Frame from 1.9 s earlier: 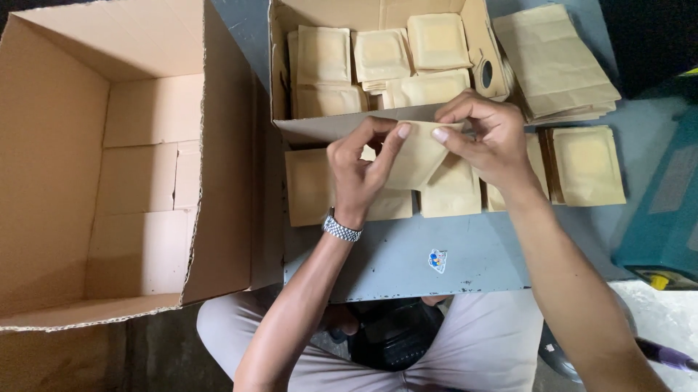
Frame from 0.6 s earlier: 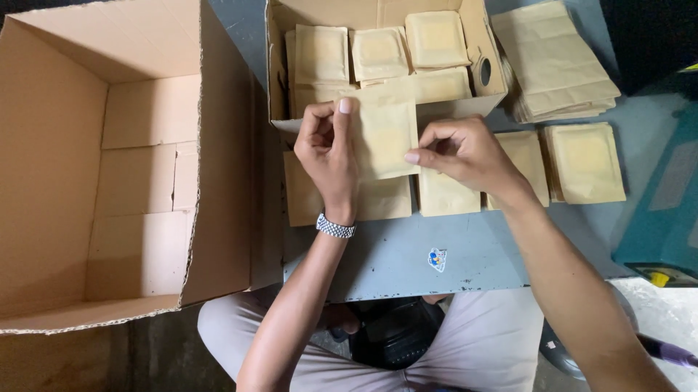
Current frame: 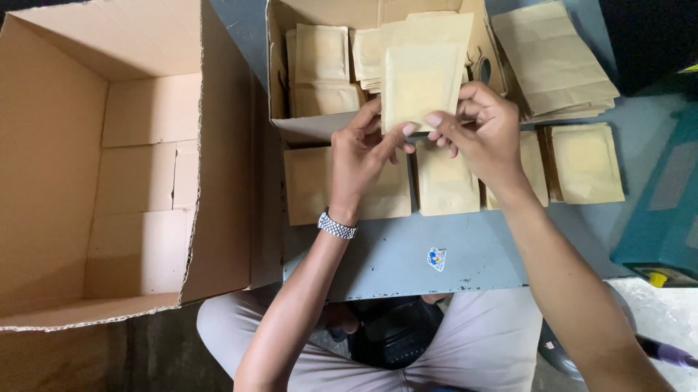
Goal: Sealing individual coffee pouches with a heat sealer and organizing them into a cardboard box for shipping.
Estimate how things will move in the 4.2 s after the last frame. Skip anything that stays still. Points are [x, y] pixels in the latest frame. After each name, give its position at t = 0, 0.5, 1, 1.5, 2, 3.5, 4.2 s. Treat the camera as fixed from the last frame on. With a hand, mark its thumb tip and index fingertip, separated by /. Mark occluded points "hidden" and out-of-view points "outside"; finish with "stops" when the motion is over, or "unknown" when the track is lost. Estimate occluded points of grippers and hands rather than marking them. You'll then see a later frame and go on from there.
kraft paper coffee pouch: [423, 76] [431, 86] [419, 126] [427, 154] [426, 146] [421, 130] [427, 79]
left hand: [411, 127]/[398, 99] [393, 118]/[408, 116] [387, 119]/[388, 130] [410, 129]/[406, 140] [394, 121]/[400, 141] [385, 114]/[394, 121] [391, 118]/[396, 114]
right hand: [431, 115]/[442, 110] [447, 103]/[447, 114] [440, 114]/[442, 136] [426, 124]/[432, 127] [446, 108]/[452, 123] [413, 119]/[423, 130] [441, 106]/[433, 119]

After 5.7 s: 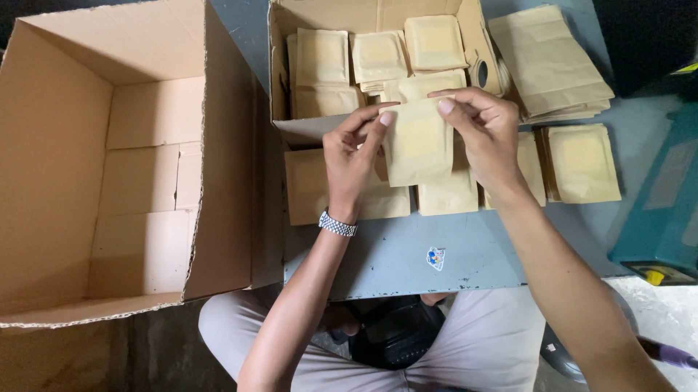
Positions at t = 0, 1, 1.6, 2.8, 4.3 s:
kraft paper coffee pouch: [418, 142] [413, 109] [412, 90] [387, 150] [377, 180]
left hand: [387, 118]/[389, 108] [407, 128]/[397, 113] [405, 132]/[392, 97] [361, 131]/[354, 117] [358, 213]/[358, 158]
right hand: [437, 100]/[431, 100] [413, 130]/[426, 112] [425, 118]/[432, 100] [413, 139]/[425, 113] [390, 213]/[385, 170]

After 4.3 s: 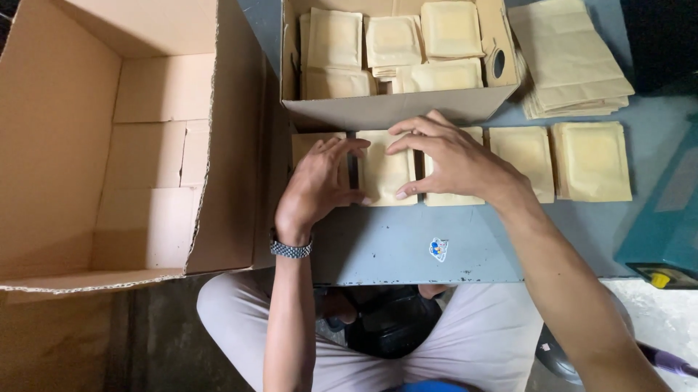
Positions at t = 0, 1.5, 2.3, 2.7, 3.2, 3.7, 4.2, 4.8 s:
left hand: [365, 199]/[369, 144] [343, 137]/[349, 115] [341, 138]/[347, 104] [357, 97]/[342, 109] [344, 64]/[339, 89] stops
right hand: [398, 200]/[396, 157] [443, 100]/[442, 96] [457, 101]/[449, 92] [459, 103]/[450, 95] [459, 100]/[449, 89] [422, 64]/[414, 58] [436, 92]/[424, 69] [432, 77]/[425, 61]

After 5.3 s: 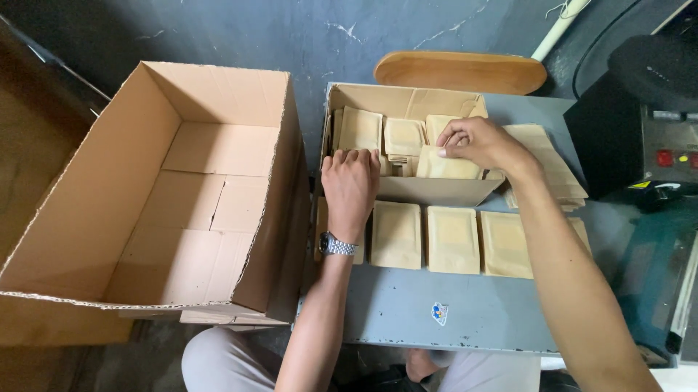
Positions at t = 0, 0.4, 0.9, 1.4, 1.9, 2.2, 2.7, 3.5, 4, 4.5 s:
kraft paper coffee pouch: [448, 163] [446, 108] [423, 173] [431, 183] [433, 187] [434, 188] [418, 174] [478, 215] [549, 237] [624, 268]
left hand: [375, 151]/[368, 165] [395, 153]/[383, 154] [395, 162]/[389, 165] [398, 162]/[403, 179] [399, 167]/[399, 178] [403, 170]/[402, 178] [373, 162]/[380, 171] [449, 191]/[447, 197] [532, 231]/[519, 223] [609, 255]/[587, 229]
right hand: [445, 155]/[441, 149] [466, 121]/[479, 89] [461, 157]/[445, 162] [470, 165]/[461, 189] [473, 167]/[463, 185] [474, 169]/[463, 185] [468, 175]/[456, 193] [510, 238]/[497, 258] [629, 306]/[612, 321] outside

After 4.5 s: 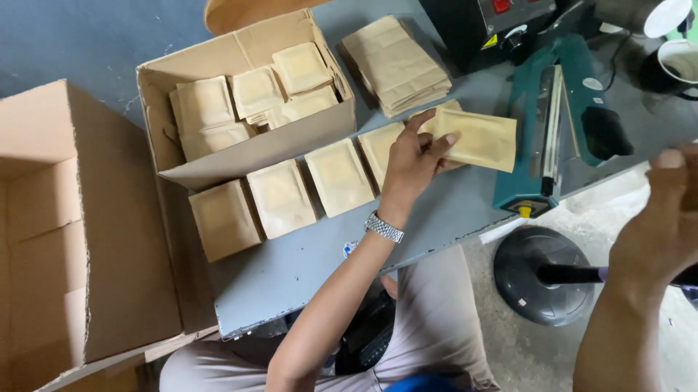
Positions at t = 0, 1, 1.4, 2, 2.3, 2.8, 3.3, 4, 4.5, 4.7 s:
kraft paper coffee pouch: [474, 139] [515, 124] [516, 121] [510, 116] [509, 116] [510, 117] [515, 119] [521, 120] stops
teal heat sealer with lever arm: [565, 120] [557, 123] [557, 123] [560, 127] [561, 127] [561, 127] [559, 128] [549, 133] stops
left hand: [454, 135]/[438, 114] [496, 115]/[481, 98] [494, 105]/[488, 87] [475, 116]/[483, 102] [469, 123]/[481, 107] [464, 120]/[478, 107] [479, 127]/[484, 111] [490, 131]/[498, 116] [493, 135]/[501, 118] [498, 142]/[507, 116]
right hand: [667, 154]/[668, 151] [568, 193]/[577, 171] [576, 196]/[575, 176] [549, 199]/[564, 181] [549, 198]/[566, 179] [547, 197]/[566, 179] [552, 197]/[569, 179] [555, 199]/[571, 180] [558, 199]/[574, 180] [564, 199]/[574, 179]

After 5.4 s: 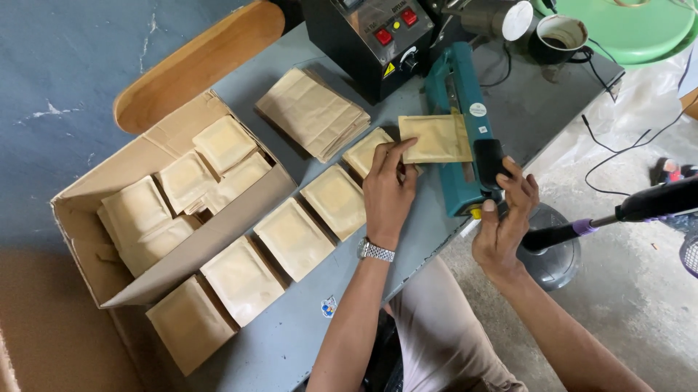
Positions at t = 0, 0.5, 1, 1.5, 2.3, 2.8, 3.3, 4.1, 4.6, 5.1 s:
kraft paper coffee pouch: [435, 138] [432, 140] [420, 137] [410, 139] [436, 140] stops
left hand: [406, 165]/[414, 140] [404, 161]/[413, 141] [395, 148]/[396, 139] [384, 141]/[388, 145] [405, 130]/[398, 118] [396, 142]/[397, 122] [405, 147]/[401, 123] stops
right hand: [490, 202]/[498, 181] [490, 202]/[495, 180] [515, 185]/[516, 157] [516, 167]/[525, 143] [504, 196]/[502, 176] [511, 197]/[500, 177] [509, 199]/[500, 179] stops

